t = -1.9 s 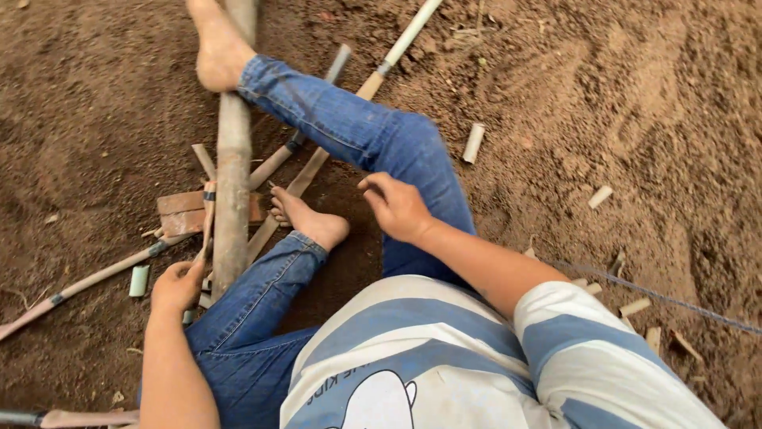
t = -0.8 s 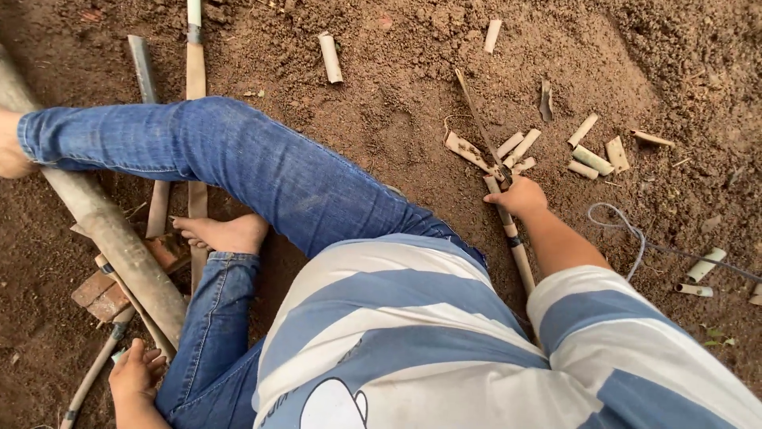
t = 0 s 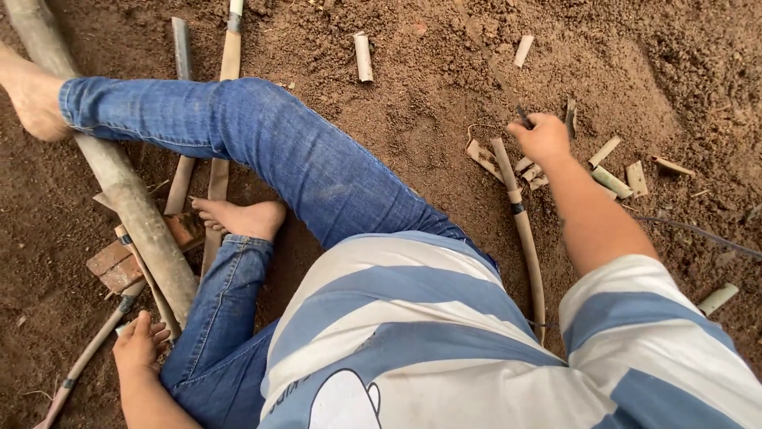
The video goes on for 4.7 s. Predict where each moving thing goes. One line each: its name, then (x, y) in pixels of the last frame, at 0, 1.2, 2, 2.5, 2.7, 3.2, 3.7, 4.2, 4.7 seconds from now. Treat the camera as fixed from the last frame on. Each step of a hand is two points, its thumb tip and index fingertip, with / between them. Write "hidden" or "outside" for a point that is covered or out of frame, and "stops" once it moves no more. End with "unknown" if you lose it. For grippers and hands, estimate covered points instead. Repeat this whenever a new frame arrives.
long knife with black handle: (519, 110) (444, 119) outside (201, 254) (225, 267) (202, 273) (212, 258) (222, 251) (219, 250)
short flat brown hose piece: (486, 161) (470, 177) outside (172, 306) (226, 301) (199, 284) (224, 278) (232, 266) (241, 263)
left hand: (141, 309)/(148, 315) (146, 313)/(153, 317) (159, 310)/(164, 309) (161, 329)/(166, 326) (177, 320)/(182, 319) (233, 293)/(228, 293) (246, 288)/(240, 290) (255, 274)/(240, 275) (263, 276)/(252, 281)
right hand: (512, 127)/(517, 139) (464, 180)/(479, 174) outside (208, 274)/(199, 258) (263, 274)/(259, 256) (255, 269)/(263, 254) (269, 262)/(279, 254) (281, 259)/(285, 257) (281, 262)/(285, 260)

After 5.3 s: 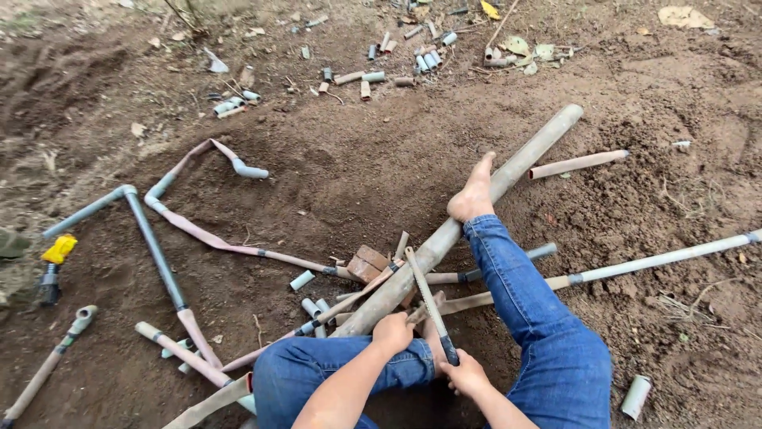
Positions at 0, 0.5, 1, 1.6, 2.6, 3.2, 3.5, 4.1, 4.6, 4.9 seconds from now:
long knife with black handle: (431, 304) (424, 295) (415, 292) (421, 306) (427, 316) (420, 327) (410, 315) (419, 318) (424, 303) (422, 306)
short flat brown hose piece: (420, 312) (380, 290) (381, 286) (378, 282) (378, 282) (383, 281) (383, 288) (377, 278) (376, 273) (318, 260)
left hand: (410, 325)/(404, 327) (365, 298)/(368, 295) (368, 302)/(370, 301) (361, 304)/(361, 301) (364, 304)/(363, 301) (362, 302)/(362, 298) (356, 301)/(358, 292) (356, 296)/(358, 293) (354, 279)/(350, 276) (313, 269)/(312, 268)
right hand: (443, 366)/(444, 363) (447, 347)/(449, 346) (439, 334)/(443, 339) (446, 358)/(447, 357) (440, 348)/(443, 348) (442, 366)/(443, 350) (440, 361)/(440, 351) (445, 362)/(435, 339) (450, 351)/(450, 334) (452, 355)/(449, 342)

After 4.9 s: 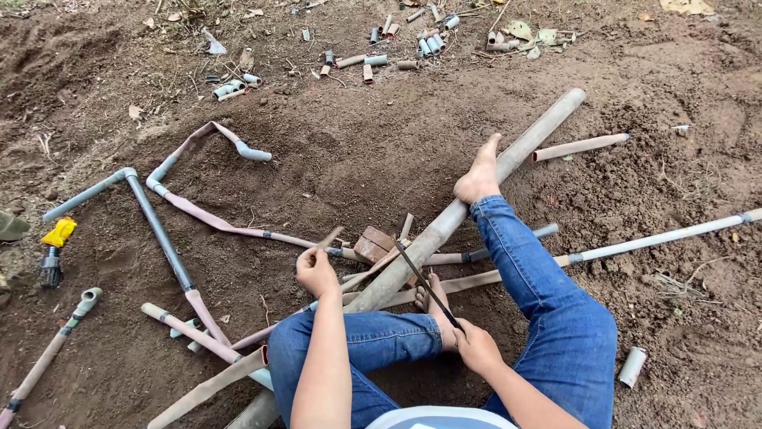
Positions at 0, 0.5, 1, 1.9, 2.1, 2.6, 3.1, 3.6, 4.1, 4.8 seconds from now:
long knife with black handle: (427, 287) (431, 269) (425, 286) (425, 293) (426, 292) (439, 264) (446, 236) stops
short flat brown hose piece: (326, 242) (363, 257) (395, 262) (400, 275) (401, 276) (429, 296) (430, 285) stops
left hand: (321, 251)/(320, 249) (353, 258)/(355, 257) (385, 284)/(387, 276) (396, 285)/(389, 287) (394, 290)/(389, 290) (424, 301)/(414, 308) (418, 294)/(416, 299) (419, 290)/(420, 303) (426, 294)/(423, 303) (432, 301)/(435, 305)
right hand: (457, 333)/(453, 322) (460, 326)/(460, 314) (453, 331)/(451, 321) (504, 132)/(490, 166) stops

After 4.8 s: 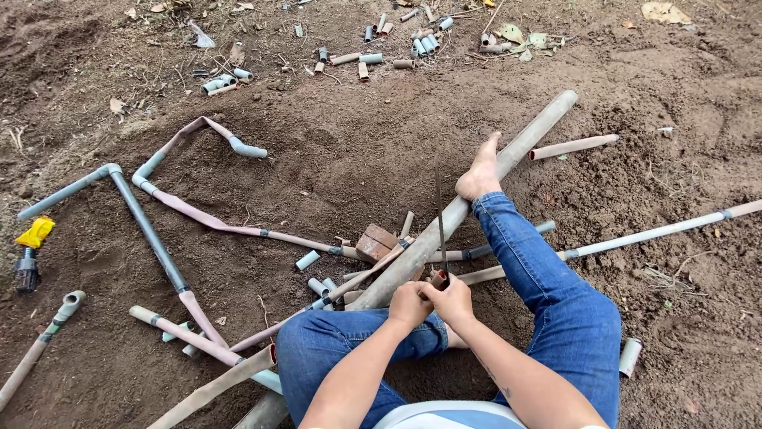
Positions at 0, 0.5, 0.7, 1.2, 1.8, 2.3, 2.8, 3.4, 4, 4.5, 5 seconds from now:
long knife with black handle: (442, 229) (485, 218) (477, 226) (425, 272) (408, 280) (410, 276) (416, 284) (416, 281) (415, 279) (418, 276) (433, 281)
short flat brown hose piece: (433, 282) (441, 273) (414, 269) (404, 255) (402, 264) (403, 262) (405, 262) stops
left hand: (430, 296)/(433, 300) (422, 291)/(422, 284) (410, 280)/(404, 278) (385, 272)/(383, 265) (386, 278)/(388, 278) (385, 274)/(388, 272) (388, 276)/(392, 276) (388, 273)/(393, 272) (387, 273)/(392, 272) (391, 275)/(395, 269) (390, 279)/(392, 275)
right hand: (502, 128)/(488, 165) (488, 134)/(491, 149) (506, 127)/(488, 156) (508, 126)/(494, 139) (502, 137)/(489, 147) (509, 129)/(489, 158) (506, 131)/(487, 158) (510, 124)/(492, 158) (509, 126)/(491, 160) (516, 128)/(495, 153) (456, 320)/(443, 285)

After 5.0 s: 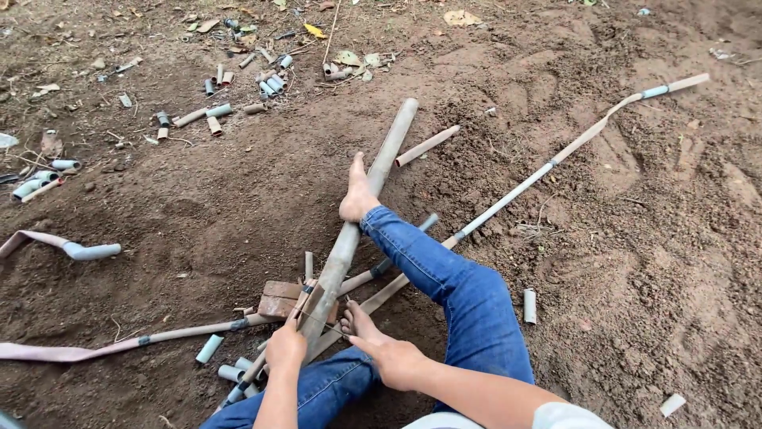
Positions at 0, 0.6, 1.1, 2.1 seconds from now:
long knife with black handle: (331, 327) (325, 333) (310, 327) (305, 326)
right hand: (364, 357)/(343, 326) (376, 380)/(344, 343) (367, 378)/(337, 340) (357, 381)/(332, 339)

